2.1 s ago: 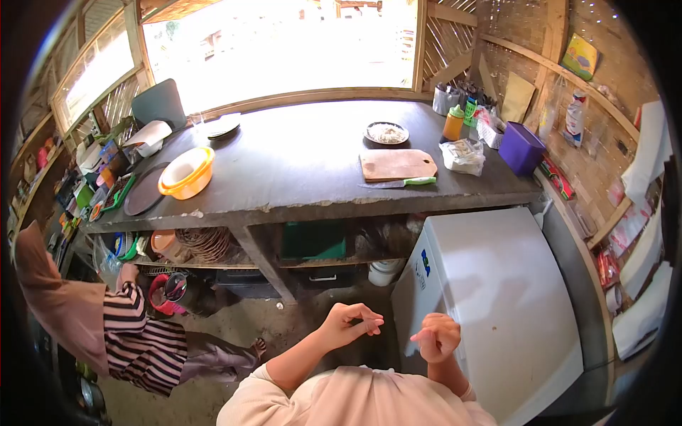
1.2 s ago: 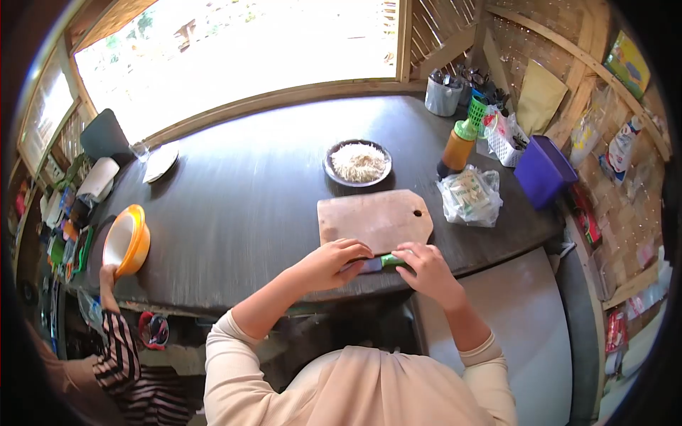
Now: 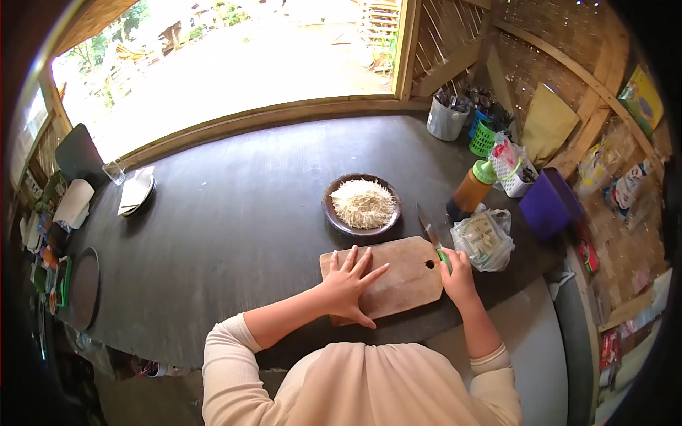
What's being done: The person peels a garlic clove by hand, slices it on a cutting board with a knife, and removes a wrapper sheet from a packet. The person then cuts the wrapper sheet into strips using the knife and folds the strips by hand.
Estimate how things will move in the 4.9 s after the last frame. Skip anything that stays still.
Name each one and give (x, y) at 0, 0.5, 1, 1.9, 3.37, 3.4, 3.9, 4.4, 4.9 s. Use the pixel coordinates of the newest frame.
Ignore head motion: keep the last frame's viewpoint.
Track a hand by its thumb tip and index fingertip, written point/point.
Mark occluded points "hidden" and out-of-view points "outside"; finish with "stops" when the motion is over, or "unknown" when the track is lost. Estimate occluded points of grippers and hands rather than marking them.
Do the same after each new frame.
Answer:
green-handled knife: (434, 237) (434, 239) (442, 259) stops
wooden cutting board: (382, 280) (370, 281) (361, 286) stops
dark bowl of shredded food: (362, 206) (362, 206) (362, 206) (393, 201) stops
left hand: (371, 322)/(385, 262) (348, 323)/(371, 264) (354, 251)/(342, 213) (370, 211)/(360, 208) (369, 210)/(358, 196) (369, 210)/(358, 196) (368, 210)/(357, 196) (368, 211)/(355, 192) (366, 208)/(349, 187)
right hand: (443, 262)/(444, 248) (440, 265)/(441, 250) (374, 226)/(371, 196) (394, 183)/(390, 172) (403, 200)/(393, 179) (404, 198)/(393, 179) (396, 191)/(393, 181) (398, 191)/(396, 186) (402, 192)/(401, 189)

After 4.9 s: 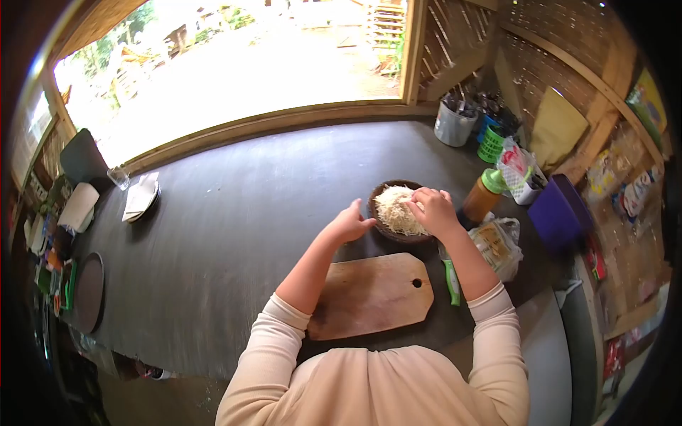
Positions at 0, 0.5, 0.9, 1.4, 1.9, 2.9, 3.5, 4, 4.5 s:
garlic clove: hidden hidden hidden hidden hidden (444, 248) (381, 260) (359, 266) (357, 268)
left hand: (374, 218)/(356, 196) (406, 220)/(406, 200) (493, 252)/(502, 248) (494, 253)/(493, 248) (489, 240)/(490, 236) (441, 242)/(442, 244) (379, 259)/(379, 259) (355, 262)/(357, 262) (356, 267)/(357, 267)
right hand: (410, 202)/(409, 198) (477, 244)/(473, 237) (532, 293)/(530, 286) (526, 263)/(527, 257) (501, 251)/(501, 242) (492, 249)/(494, 248) (431, 226)/(427, 221) (367, 255)/(365, 252) (361, 269)/(362, 264)

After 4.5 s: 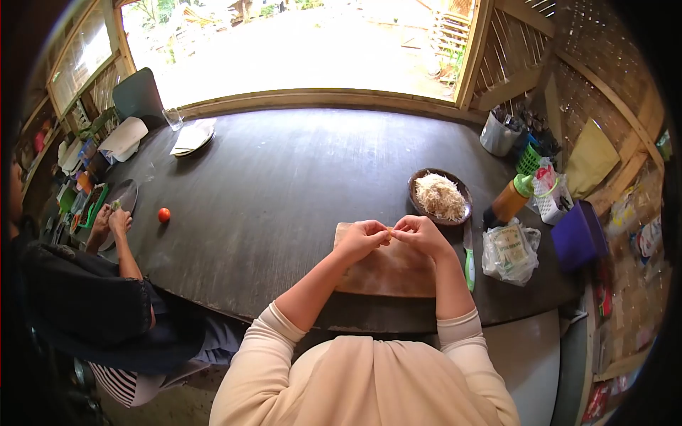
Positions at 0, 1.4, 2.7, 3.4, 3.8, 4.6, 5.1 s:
right hand: (393, 231)/(394, 229) (391, 225)/(391, 221) (388, 223)/(385, 216) (390, 226)/(389, 222) (392, 226)/(391, 224) (392, 223)/(390, 220) (392, 229)/(391, 228)

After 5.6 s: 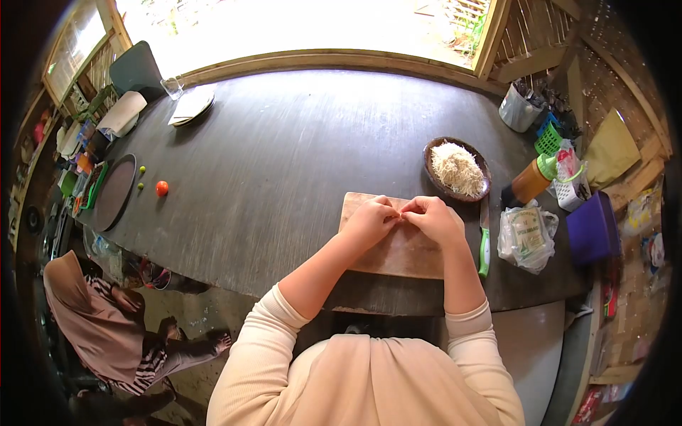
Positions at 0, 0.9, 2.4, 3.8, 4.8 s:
green-handled knife: (485, 231) (485, 231) (486, 229) (418, 260) (417, 250)
garlic clove: (400, 214) (400, 214) (399, 225) (408, 240) hidden
left hand: (397, 218)/(398, 214) (397, 218)/(395, 214) (400, 228)/(398, 228) (407, 235)/(406, 236) (406, 234)/(405, 235)
right hand: (405, 210)/(404, 209) (406, 216)/(405, 211) (479, 240)/(492, 225) (422, 289)/(423, 263) (420, 273)/(421, 249)

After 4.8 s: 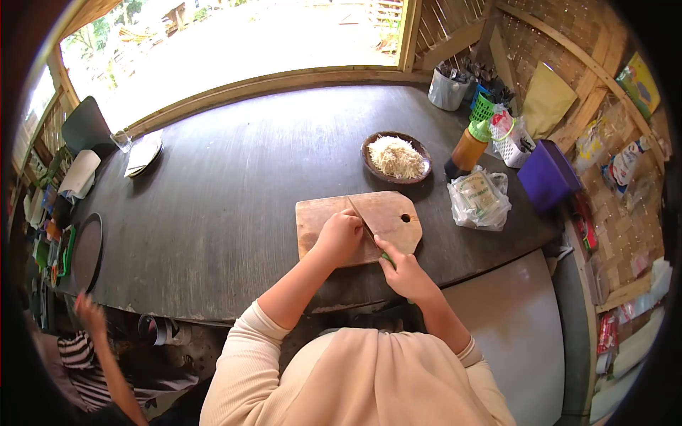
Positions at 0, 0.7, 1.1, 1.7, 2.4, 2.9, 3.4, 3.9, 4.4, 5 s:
right hand: (382, 256)/(377, 234) (384, 259)/(379, 236) (386, 259)/(380, 237) (381, 255)/(376, 234) (390, 266)/(385, 243) (387, 262)/(382, 240) (382, 257)/(375, 237) (391, 271)/(385, 248) (383, 258)/(378, 233) (381, 255)/(376, 234)

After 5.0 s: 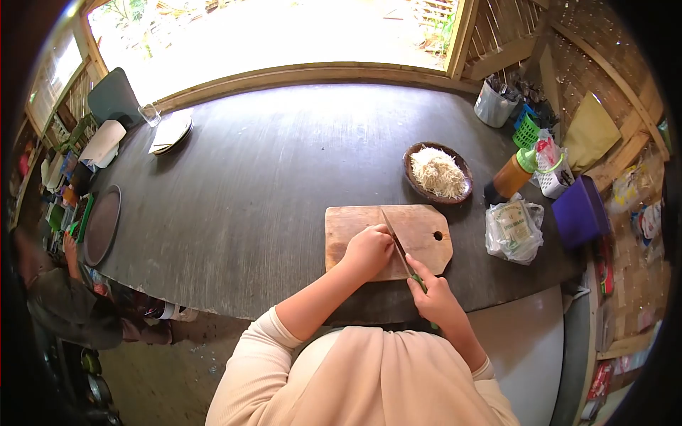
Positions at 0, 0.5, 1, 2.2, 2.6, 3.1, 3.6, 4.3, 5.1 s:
green-handled knife: (403, 253) (399, 247) (408, 267) (397, 246) (403, 257) (397, 251) (394, 244) (401, 257) (397, 245)
right hand: (411, 280)/(410, 256) (408, 269)/(407, 244) (416, 296)/(414, 272) (406, 264)/(403, 244) (412, 275)/(407, 254) (408, 274)/(403, 257) (403, 262)/(398, 243) (411, 274)/(406, 258) (407, 268)/(402, 252)

